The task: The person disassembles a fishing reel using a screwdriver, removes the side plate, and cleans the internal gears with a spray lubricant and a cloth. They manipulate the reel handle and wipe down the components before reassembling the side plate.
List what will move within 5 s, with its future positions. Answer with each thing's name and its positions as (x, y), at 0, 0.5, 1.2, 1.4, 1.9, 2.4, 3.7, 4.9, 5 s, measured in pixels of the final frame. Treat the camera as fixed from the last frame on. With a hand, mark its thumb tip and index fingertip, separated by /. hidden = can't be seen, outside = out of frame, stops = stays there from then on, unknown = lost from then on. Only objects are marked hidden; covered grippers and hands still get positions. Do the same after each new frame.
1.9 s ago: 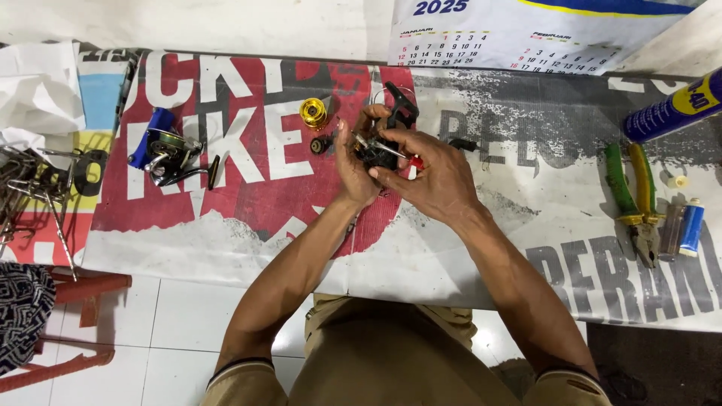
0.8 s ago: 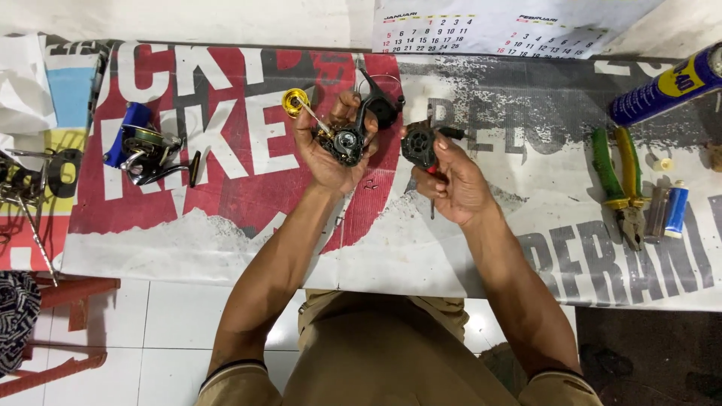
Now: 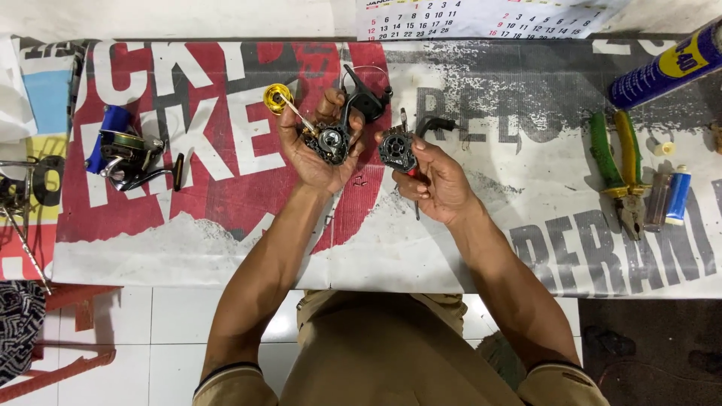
black reel side plate: (397, 150) (396, 152) (402, 151) (404, 151) (402, 154) (402, 153) (407, 173) (395, 170) (403, 166)
red-grip metal screwdriver: (412, 173) (410, 175) (416, 173) (417, 174) (416, 175) (416, 173) (439, 174) (436, 174) (443, 175)
left hand: (282, 111)/(338, 100) (285, 112)/(340, 101) (284, 114)/(340, 105) (286, 113)/(342, 106) (282, 113)/(339, 104) (285, 113)/(338, 102) (291, 113)/(343, 108) (298, 109)/(356, 111) (298, 109)/(357, 111)
right hand: (417, 137)/(392, 148) (413, 140)/(389, 144) (422, 149)/(403, 145) (427, 134)/(406, 146) (426, 139)/(408, 148) (425, 142)/(401, 141) (417, 170)/(407, 165) (414, 175)/(413, 165) (420, 172)/(417, 163)

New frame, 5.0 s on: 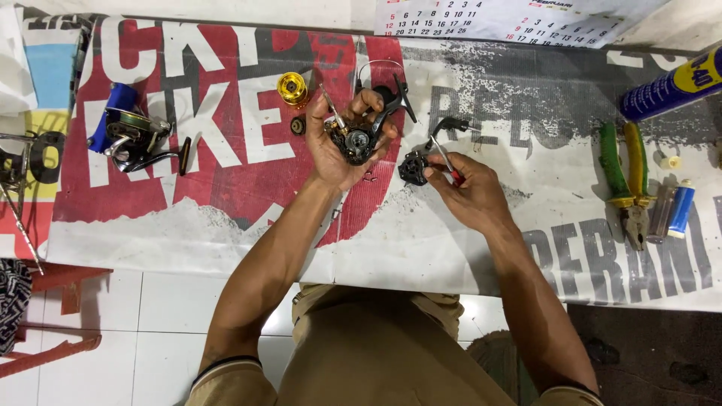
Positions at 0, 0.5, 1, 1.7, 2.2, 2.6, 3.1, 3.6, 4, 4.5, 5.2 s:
black fishing reel body: (358, 142) (360, 142) (362, 143) (365, 144) (368, 148) (367, 150) (367, 150) (366, 148) (369, 151) (368, 153) (378, 144)
red-grip metal screwdriver: (456, 176) (488, 171) (501, 173) (499, 177) (505, 190) stops
left hand: (316, 100)/(374, 106) (325, 99)/(382, 107) (331, 94)/(389, 115) (328, 95)/(401, 107) (335, 96)/(407, 107) (336, 95)/(409, 106) (341, 97)/(410, 106) (331, 94)/(410, 103) (329, 97)/(410, 117) (325, 96)/(408, 133) (358, 100)/(417, 119)
right hand: (431, 172)/(428, 162) (476, 171)/(476, 155) (483, 166)/(480, 153) (474, 162)/(479, 151) (392, 174)/(384, 151) (386, 170)/(377, 149) (385, 171)/(376, 145) (405, 161)/(400, 131) (428, 137)/(433, 103) (426, 147)/(439, 110) (439, 140)/(454, 102)

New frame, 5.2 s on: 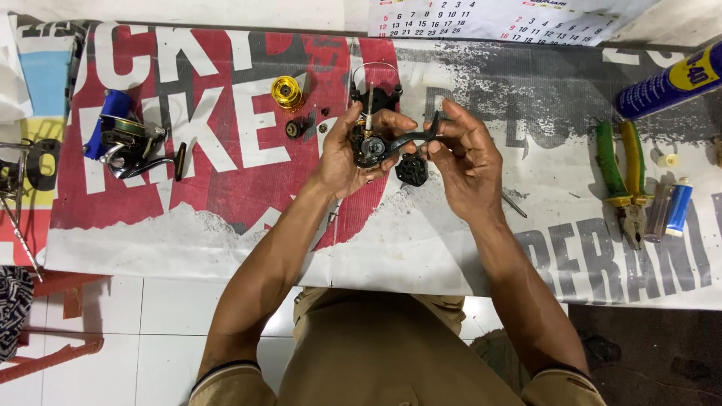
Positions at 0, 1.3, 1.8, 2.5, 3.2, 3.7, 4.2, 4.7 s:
left hand: (352, 105)/(411, 122) (358, 121)/(397, 135) (367, 121)/(398, 141) (366, 152)/(374, 124) (360, 121)/(402, 134) (366, 117)/(402, 133) (365, 117)/(400, 131) (362, 122)/(404, 122)
right hand: (433, 143)/(448, 105) (382, 147)/(379, 138) (386, 143)/(378, 138) (375, 156)/(373, 147) (386, 140)/(381, 132) (376, 136)/(379, 131) (374, 132)/(380, 127) (369, 147)/(372, 141)

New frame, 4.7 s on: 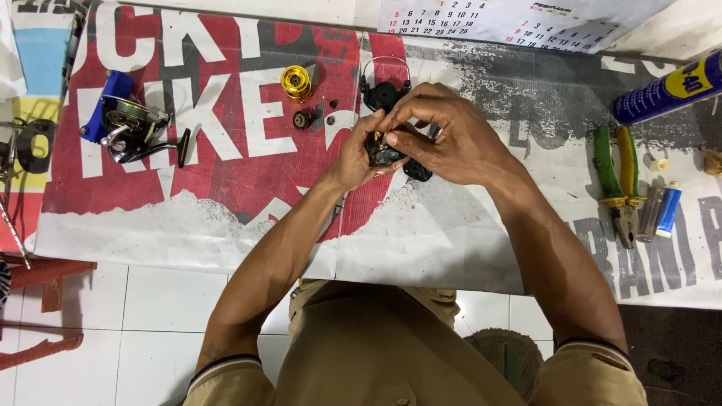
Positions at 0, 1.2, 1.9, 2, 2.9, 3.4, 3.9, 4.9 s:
black fishing reel body: (384, 151) (385, 149) (384, 139) (381, 135) (401, 127) (451, 127) (427, 126) (398, 100)
left hand: (372, 116)/(413, 118) (371, 114)/(407, 117) (369, 100)/(423, 120) (368, 98)/(421, 114) (392, 91)/(432, 117) (460, 80)/(471, 134) (442, 80)/(450, 125) (404, 122)/(413, 111)
right hand: (385, 138)/(389, 132) (387, 129)/(394, 123) (428, 95)/(431, 73) (441, 93)/(449, 71) (571, 136)/(602, 117) (665, 101)/outside (467, 182)/(476, 152) (415, 159)/(429, 140)

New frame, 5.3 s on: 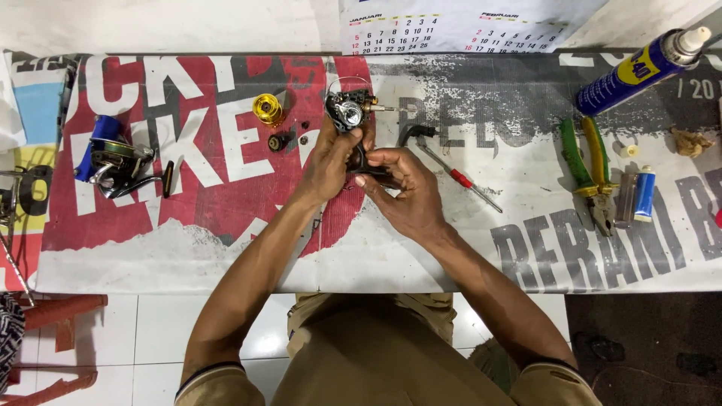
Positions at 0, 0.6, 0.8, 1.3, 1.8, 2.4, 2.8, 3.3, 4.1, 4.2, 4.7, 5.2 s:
black fishing reel body: (346, 113) (355, 108) (355, 107) (349, 108) (338, 110) (332, 115) (334, 114) (333, 116) (334, 125) (334, 125) (342, 117) (340, 118)
blue WD-40 spray can: (633, 74) (633, 74) (633, 74) (648, 55) (436, 143) (414, 127) (417, 126) (419, 119) (421, 127) (421, 128) stops
left hand: (358, 133)/(362, 125) (361, 126)/(364, 127) (361, 126)/(360, 130) (360, 128)/(355, 133) (345, 132)/(350, 127) (341, 136)/(349, 125) (341, 137)/(349, 125) (342, 135)/(347, 130) (345, 146)/(354, 129) (343, 146)/(352, 134) (351, 141)/(352, 137) (350, 139)/(348, 144)
right hand: (363, 177)/(375, 155) (644, 78)/outside (637, 72)/(721, 50) (642, 55)/outside (406, 150)/(388, 89) (382, 143)/(352, 101) (375, 152)/(350, 98) (377, 144)/(351, 103) (387, 147)/(354, 113) (385, 148)/(354, 113) (392, 148)/(368, 102) (388, 144)/(360, 107)

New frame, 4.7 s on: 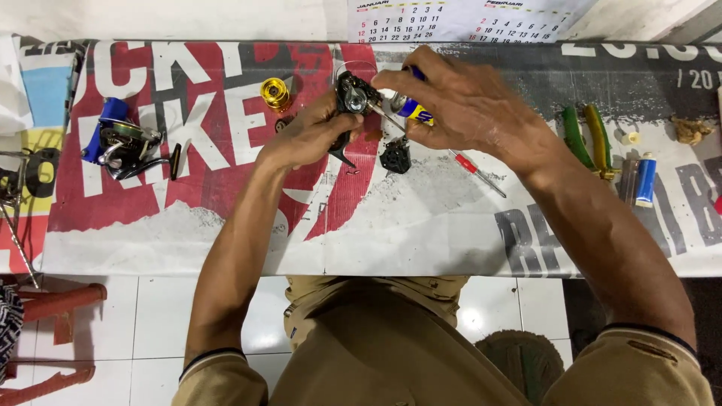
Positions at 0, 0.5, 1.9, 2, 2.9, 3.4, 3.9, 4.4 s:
blue WD-40 spray can: (442, 104) (436, 106) (438, 97) (439, 98) (437, 97) (440, 98) (537, 87) (550, 105)
left hand: (361, 119)/(362, 117) (361, 117)/(358, 123) (348, 99)/(339, 105) (349, 100)/(339, 109) (352, 111)/(347, 115) (357, 112)/(352, 113) (352, 111)/(351, 105) (349, 110)/(362, 142)
right hand: (404, 123)/(381, 78) (399, 122)/(372, 84) (409, 114)/(374, 73) (412, 114)/(373, 77) (403, 120)/(367, 83) (407, 117)/(376, 80) (518, 74)/(574, 22) (531, 99)/(602, 61)

